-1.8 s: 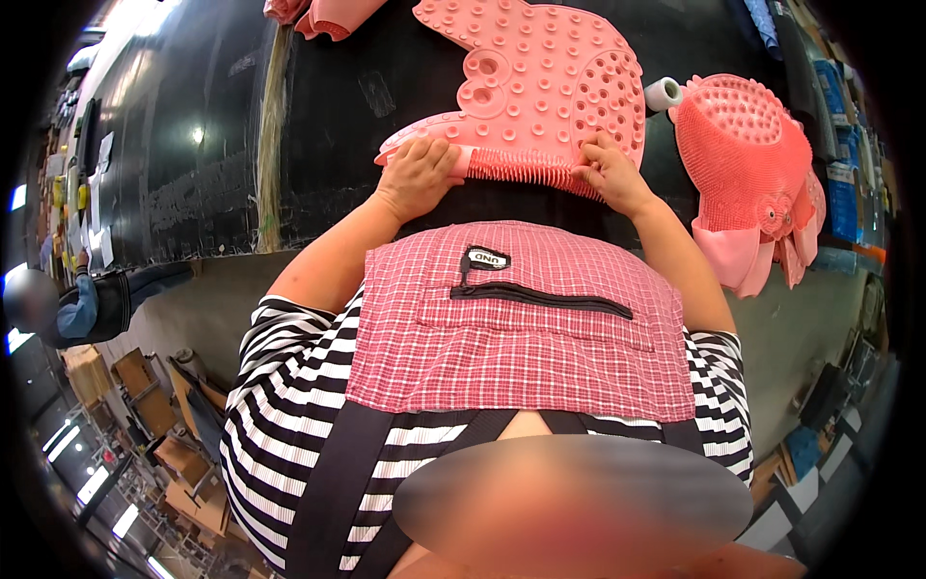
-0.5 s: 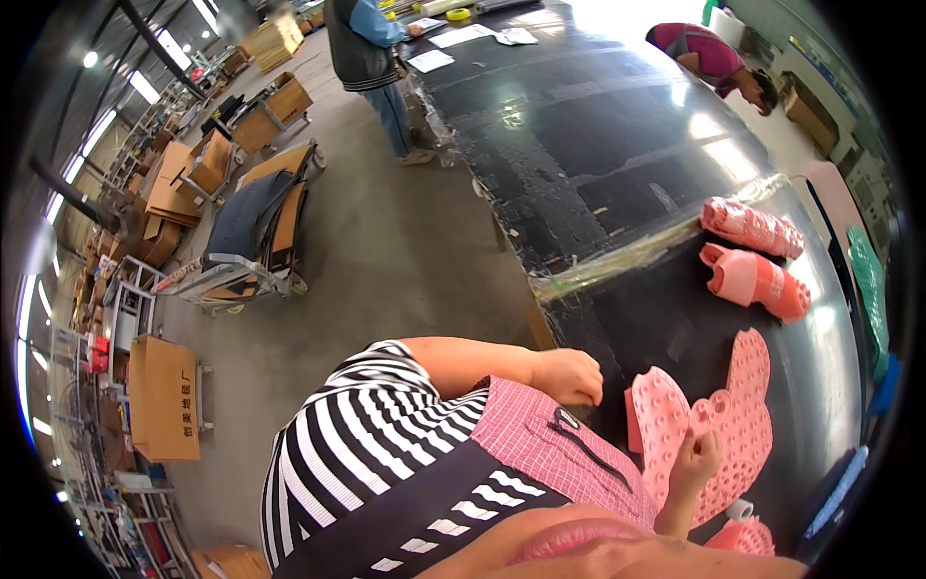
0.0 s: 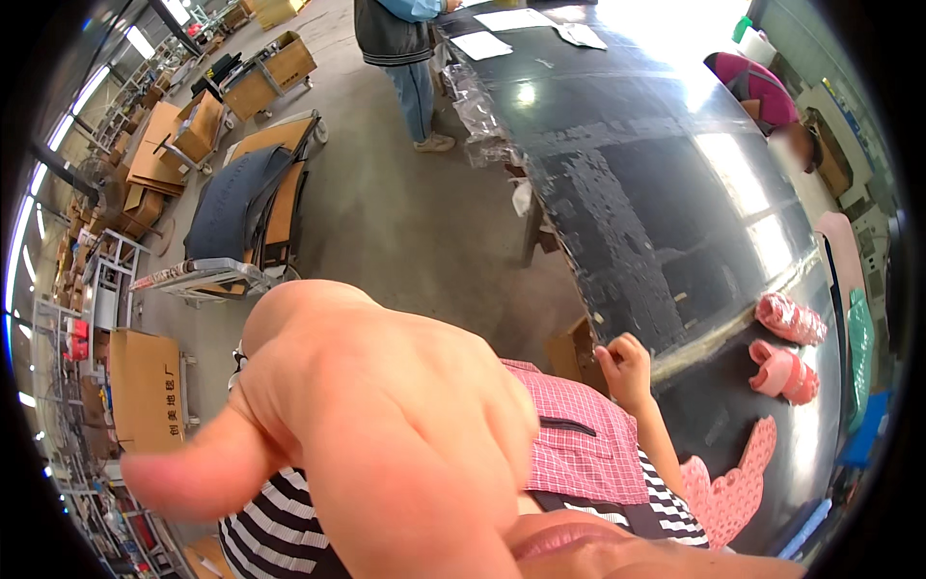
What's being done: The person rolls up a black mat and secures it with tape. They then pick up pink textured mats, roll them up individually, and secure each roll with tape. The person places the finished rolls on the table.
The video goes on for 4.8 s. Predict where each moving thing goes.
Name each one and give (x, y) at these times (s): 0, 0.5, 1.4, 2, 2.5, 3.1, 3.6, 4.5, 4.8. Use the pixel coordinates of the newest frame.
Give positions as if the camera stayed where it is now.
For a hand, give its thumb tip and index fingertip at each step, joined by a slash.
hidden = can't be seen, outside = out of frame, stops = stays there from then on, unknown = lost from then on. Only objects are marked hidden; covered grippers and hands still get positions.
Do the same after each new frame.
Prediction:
left hand: (131, 503)/outside outside/(398, 8) (460, 82)/(458, 101) (531, 39)/(530, 38) (546, 39)/(544, 34) (545, 41)/(546, 34) (545, 40)/(547, 32) (542, 40)/(544, 33) (535, 50)/(541, 46)
right hand: (603, 351)/(615, 359) (574, 192)/(583, 198) (555, 121)/(566, 118) (544, 124)/(561, 122) (543, 140)/(554, 136) stops

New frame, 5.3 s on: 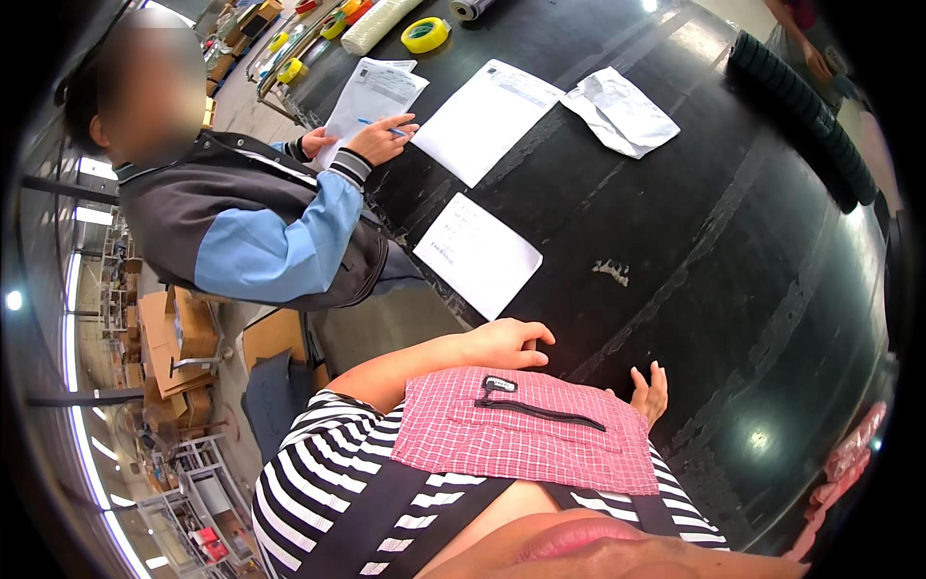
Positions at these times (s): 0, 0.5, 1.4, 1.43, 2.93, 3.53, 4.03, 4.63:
left hand: (543, 361)/(549, 343) (525, 390)/(533, 363) (531, 388)/(544, 377) (537, 386)/(549, 376) (551, 384)/(552, 383) stops
right hand: (607, 389)/(634, 370) (611, 386)/(633, 367) (668, 414)/(688, 405) (675, 423)/(695, 416) unknown

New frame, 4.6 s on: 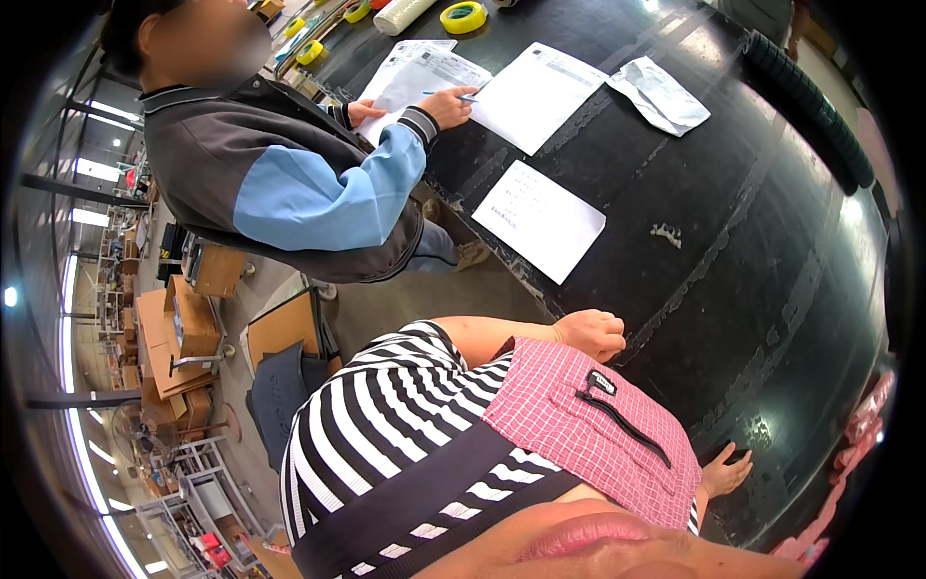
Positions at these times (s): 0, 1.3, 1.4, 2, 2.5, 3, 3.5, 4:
pink textured mat: (817, 523) (817, 523) (817, 523) (817, 523) (817, 523) (817, 523) hidden (804, 540)
left hand: (616, 350)/(615, 347) (614, 350)/(615, 347) (614, 351)/(615, 347) (610, 317)/(613, 316) (670, 449)/(677, 452) (726, 549)/(728, 551) (767, 552)/(777, 547) (787, 538)/(789, 538)

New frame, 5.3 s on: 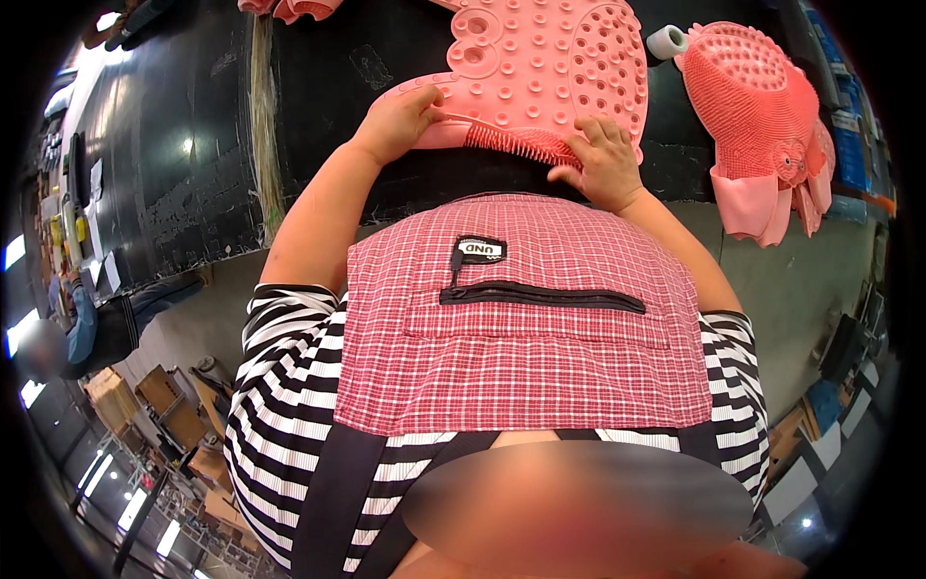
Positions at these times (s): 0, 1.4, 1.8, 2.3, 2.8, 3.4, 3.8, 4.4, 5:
pink textured mat: (535, 80) (544, 42) (545, 35) (539, 12) outside outside (562, 16) (551, 88) (576, 90)
left hand: (442, 113)/(441, 101) (464, 69)/(445, 60) (469, 61)/(466, 46) (505, 34)/(472, 15) (504, 3)/outside (549, 9)/outside (535, 35)/(544, 11) (528, 143)/(528, 103) (551, 134)/(549, 94)
right hand: (563, 160)/(570, 143) (574, 105)/(588, 93) (558, 114)/(586, 96) (583, 47)/(606, 38) (554, 44)/(586, 27) (543, 30)/outside (582, 54)/(604, 23) (582, 128)/(586, 73) (578, 122)/(574, 91)

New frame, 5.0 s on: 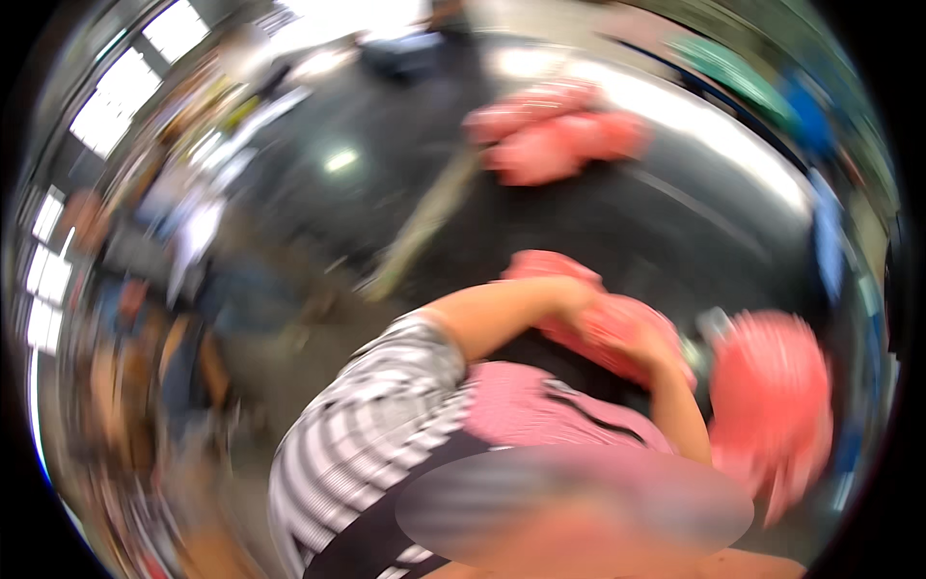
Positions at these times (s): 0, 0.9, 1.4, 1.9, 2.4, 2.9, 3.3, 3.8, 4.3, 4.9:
pink textured mat: (608, 318) (580, 306) (580, 306) (579, 305) (578, 305) (581, 304) (586, 318) (584, 322) (589, 327) (596, 331)
small white tape roll: (713, 324) (713, 324) (713, 324) (713, 324) (713, 324) (713, 324) (713, 324) (713, 324) (713, 324) (699, 306)
left hand: (579, 344)/(592, 318) (546, 308)/(561, 278) (547, 310)/(562, 280) (551, 316)/(570, 286) (549, 316)/(568, 285) (553, 322)/(571, 292) (566, 342)/(575, 300) (566, 349)/(575, 306) (577, 368)/(597, 320) (585, 363)/(596, 316)
right hand: (600, 342)/(609, 322) (576, 326)/(598, 320) (571, 326)/(594, 314) (569, 321)/(592, 306) (569, 321)/(592, 304) (567, 321)/(584, 307) (583, 337)/(611, 313) (583, 345)/(609, 321) (587, 337)/(605, 317) (705, 304)/(707, 294)

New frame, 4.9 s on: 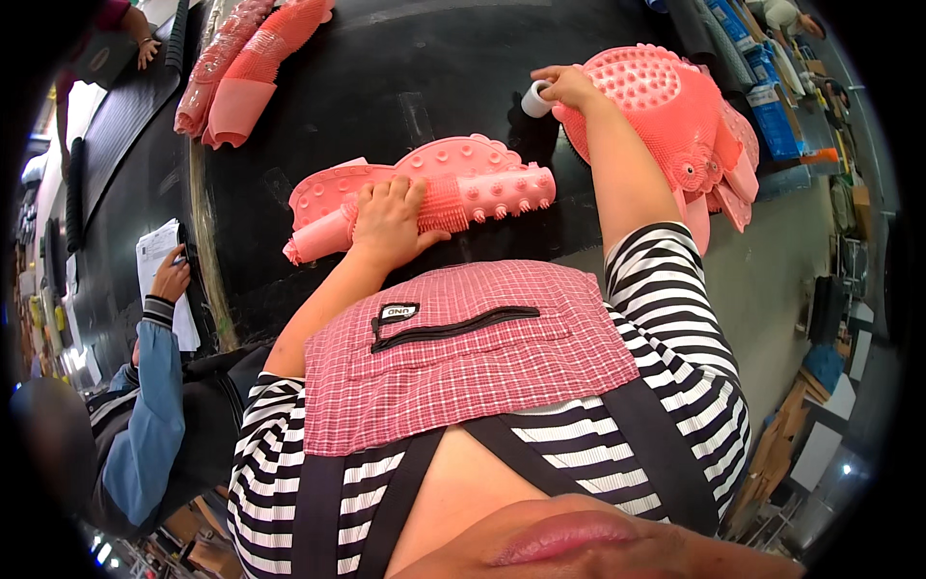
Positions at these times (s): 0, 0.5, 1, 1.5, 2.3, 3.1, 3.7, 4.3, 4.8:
pink textured mat: (431, 195) (413, 199) (417, 207) (418, 189) (416, 201) stops
small white tape roll: (537, 98) (433, 171) (427, 177) (422, 216) (433, 244) (448, 248) (445, 254) (447, 244) (436, 215)
left hand: (443, 234)/(421, 181) (435, 224)/(403, 158) (413, 181)/(414, 167) (396, 159)/(393, 162) (406, 173)/(407, 160) (418, 192)/(423, 166) (424, 195)/(430, 177) (432, 203)/(446, 198) (418, 188)/(421, 183)
right hand: (544, 92)/(541, 82) (426, 157)/(424, 157) (423, 167)/(414, 163) (410, 208)/(414, 135) (421, 228)/(412, 154) (429, 252)/(426, 183) (427, 253)/(422, 190) (426, 246)/(429, 185) (426, 212)/(422, 167)

